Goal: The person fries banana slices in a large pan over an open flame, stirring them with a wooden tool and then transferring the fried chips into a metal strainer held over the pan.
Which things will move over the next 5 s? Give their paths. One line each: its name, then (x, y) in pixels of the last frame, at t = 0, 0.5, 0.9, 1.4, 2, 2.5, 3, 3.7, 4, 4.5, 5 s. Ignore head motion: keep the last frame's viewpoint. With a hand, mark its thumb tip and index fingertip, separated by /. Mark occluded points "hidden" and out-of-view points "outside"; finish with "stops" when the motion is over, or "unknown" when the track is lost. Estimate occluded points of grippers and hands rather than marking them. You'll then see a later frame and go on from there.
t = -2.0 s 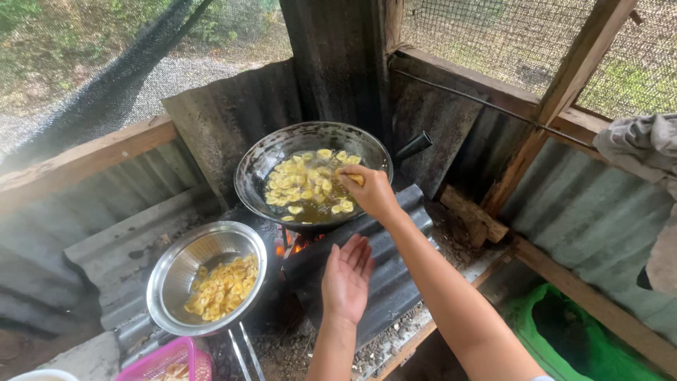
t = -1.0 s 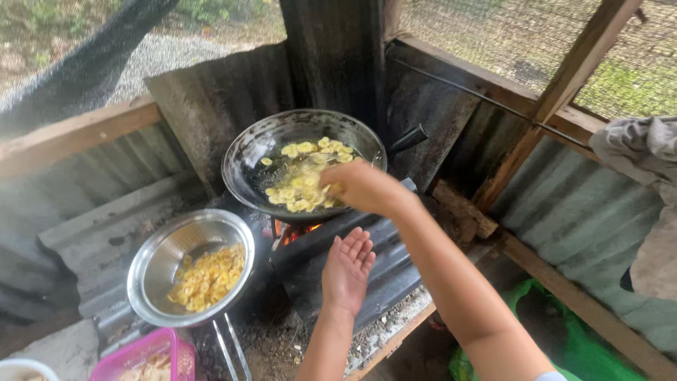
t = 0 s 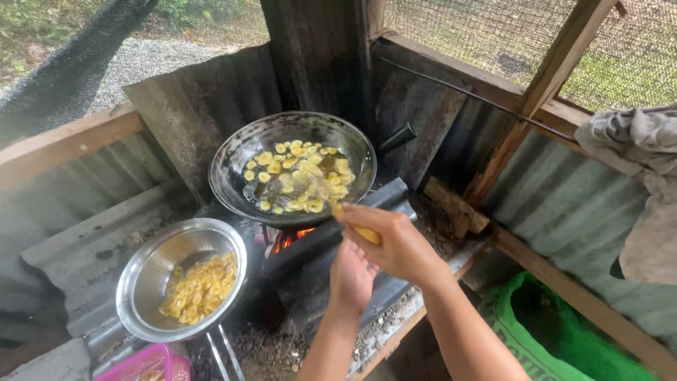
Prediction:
wire skimmer with wooden handle: (335, 208) (355, 163) (355, 162) (332, 161) (299, 193) (293, 189) (327, 199) (302, 205) (349, 169) (359, 157) (329, 146)
left hand: (347, 233)/(367, 223) (347, 241)/(367, 236) (340, 245)/(362, 237) (335, 251)/(356, 244) (327, 254)/(344, 246) (324, 257)/(345, 249) (342, 253)/(365, 246) (343, 259)/(358, 254) (337, 258)/(358, 252) (343, 258)/(365, 251) (326, 258)/(349, 250)
right hand: (348, 237)/(342, 218) (356, 179)/(358, 167) (364, 164)/(362, 161) (359, 161)/(353, 158) (300, 210)/(297, 199) (301, 196)/(290, 191) (332, 218)/(327, 201) (305, 220)/(301, 205) (349, 184)/(351, 173) (362, 162)/(363, 156) (330, 148)/(332, 141)

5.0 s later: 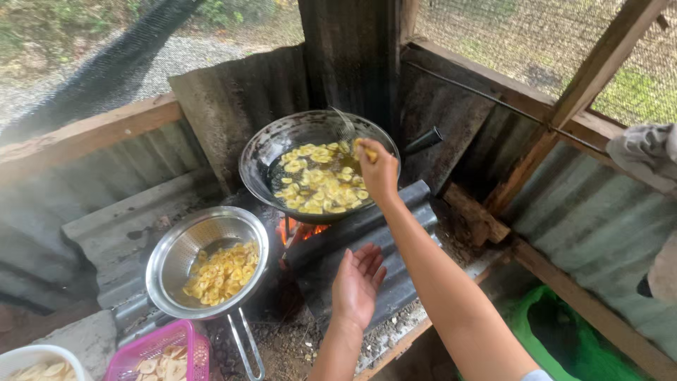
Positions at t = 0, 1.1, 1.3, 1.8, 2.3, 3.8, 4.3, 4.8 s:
wire skimmer with wooden handle: (359, 144) (358, 203) (366, 188) (386, 164) (395, 146) (319, 175) (367, 197) (350, 195)
left hand: (348, 252)/(370, 246) (375, 252)/(397, 248) (372, 253)/(395, 250) (374, 251)/(395, 248) (374, 253)/(395, 250) (371, 245)/(392, 243) (369, 245)/(391, 242) (377, 249)/(399, 246)
right hand: (360, 146)/(362, 140) (368, 219)/(358, 201) (379, 203)/(372, 189) (387, 181)/(383, 169) (405, 145)/(401, 144) (327, 185)/(313, 176) (374, 214)/(363, 198) (353, 212)/(350, 198)

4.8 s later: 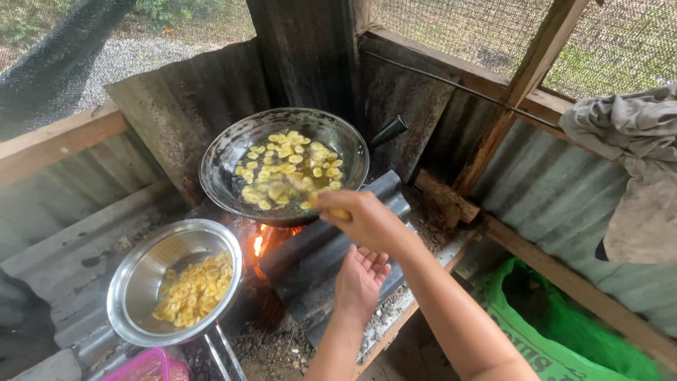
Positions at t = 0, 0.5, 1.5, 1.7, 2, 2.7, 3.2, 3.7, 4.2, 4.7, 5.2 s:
wire skimmer with wooden handle: (315, 199) (291, 209) (333, 201) (335, 203) (342, 209) (348, 181) (349, 177) (326, 192) (312, 204) (300, 166) (342, 194)
left hand: (351, 247)/(373, 240) (352, 252)/(366, 242) (336, 243)/(352, 233) (330, 229)/(343, 221) (349, 221)/(358, 220) (344, 228)/(357, 219) (339, 239)/(350, 231) (331, 241)/(338, 229) (309, 246)/(316, 231) (309, 251)/(317, 237) (320, 247)/(326, 237)
right hand: (321, 216)/(315, 201) (294, 225)/(288, 207) (336, 224)/(336, 209) (343, 229)/(344, 213) (355, 233)/(355, 217) (356, 201)/(358, 184) (358, 199)/(359, 187) (345, 210)/(334, 204) (325, 225)/(320, 205) (314, 187)/(304, 167) (365, 213)/(360, 191)

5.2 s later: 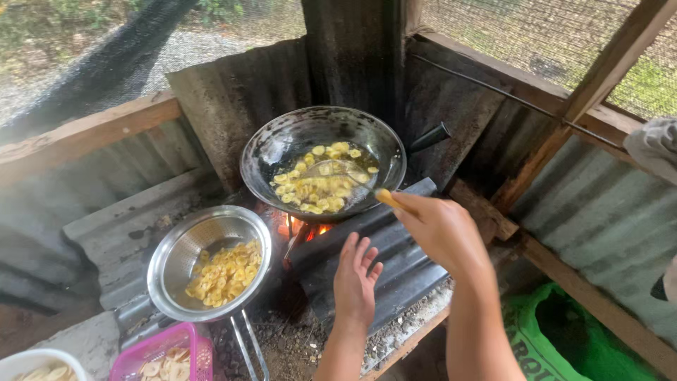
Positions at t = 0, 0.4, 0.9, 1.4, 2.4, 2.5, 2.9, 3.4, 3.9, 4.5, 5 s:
wire skimmer with wooden handle: (379, 194) (375, 201) (373, 197) (383, 186) (356, 201) (353, 210) (351, 181) (332, 148) (373, 143) (393, 180) (379, 200)
left hand: (349, 245)/(356, 236) (371, 248)/(385, 239) (370, 248)/(384, 240) (362, 250)/(379, 241) (361, 253)/(380, 244) (357, 253)/(376, 243) (350, 255)/(367, 247) (349, 253)/(367, 246) (349, 256)/(367, 248) (360, 262)/(378, 254) (364, 263)/(383, 256)
right hand: (401, 215)/(397, 193) (388, 216)/(386, 202) (388, 209)/(388, 196) (392, 197)/(394, 188) (369, 220)/(369, 203) (369, 228)/(369, 210) (361, 196)/(353, 180) (344, 162)/(335, 153) (381, 153)/(376, 145) (398, 188)/(399, 185) (401, 212)/(392, 210)

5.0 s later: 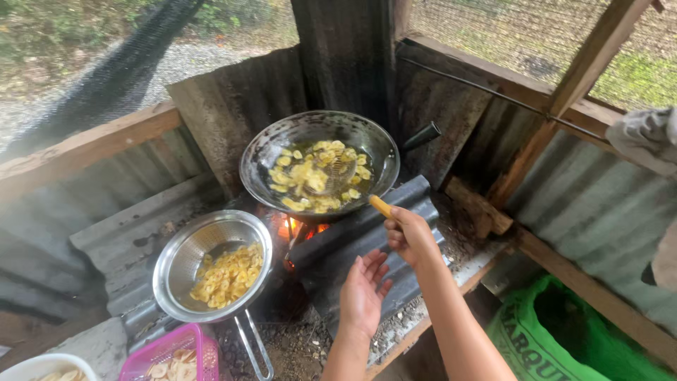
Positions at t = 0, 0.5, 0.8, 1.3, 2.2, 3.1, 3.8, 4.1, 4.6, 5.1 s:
wire skimmer with wooden handle: (372, 199) (357, 191) (352, 199) (333, 213) (365, 198) (395, 206) (386, 213) (385, 216) (365, 198) (385, 185)
left hand: (359, 260)/(377, 252) (358, 265)/(378, 259) (352, 272)/(372, 266) (344, 280)/(365, 275) (373, 269)/(392, 266) (292, 274)/(300, 269) (287, 285)/(293, 283) (279, 299)/(283, 296) (305, 264)/(319, 254) (382, 254)/(391, 246)
right hand: (394, 209)/(386, 208) (371, 221)/(373, 198) (366, 233)/(362, 205) (345, 240)/(335, 215) (385, 224)/(377, 202) (421, 229)/(420, 210) (411, 237)/(411, 219) (410, 238)/(410, 220) (389, 228)/(389, 206) (395, 207)/(399, 192)

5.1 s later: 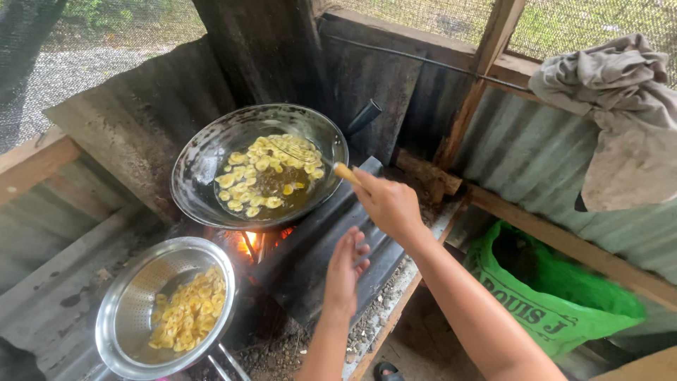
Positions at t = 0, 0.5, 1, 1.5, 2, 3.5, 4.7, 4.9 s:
wire skimmer with wooden handle: (337, 167) (335, 141) (306, 142) (313, 171) (303, 216) (270, 245) (274, 243) (276, 240)
left hand: (350, 238)/(356, 227) (340, 257)/(348, 247) (328, 262)/(336, 250) (321, 250)/(332, 241) (312, 233)/(320, 223) (274, 278)/(281, 263) (285, 272)/(286, 260) (287, 268)/(288, 257)
right hand: (353, 188)/(353, 171) (341, 157)/(340, 148) (313, 150)/(312, 141) (323, 190)/(314, 173) (348, 263)/(346, 225) (376, 194)/(369, 189) (345, 169)/(344, 164) (350, 155)/(346, 152)

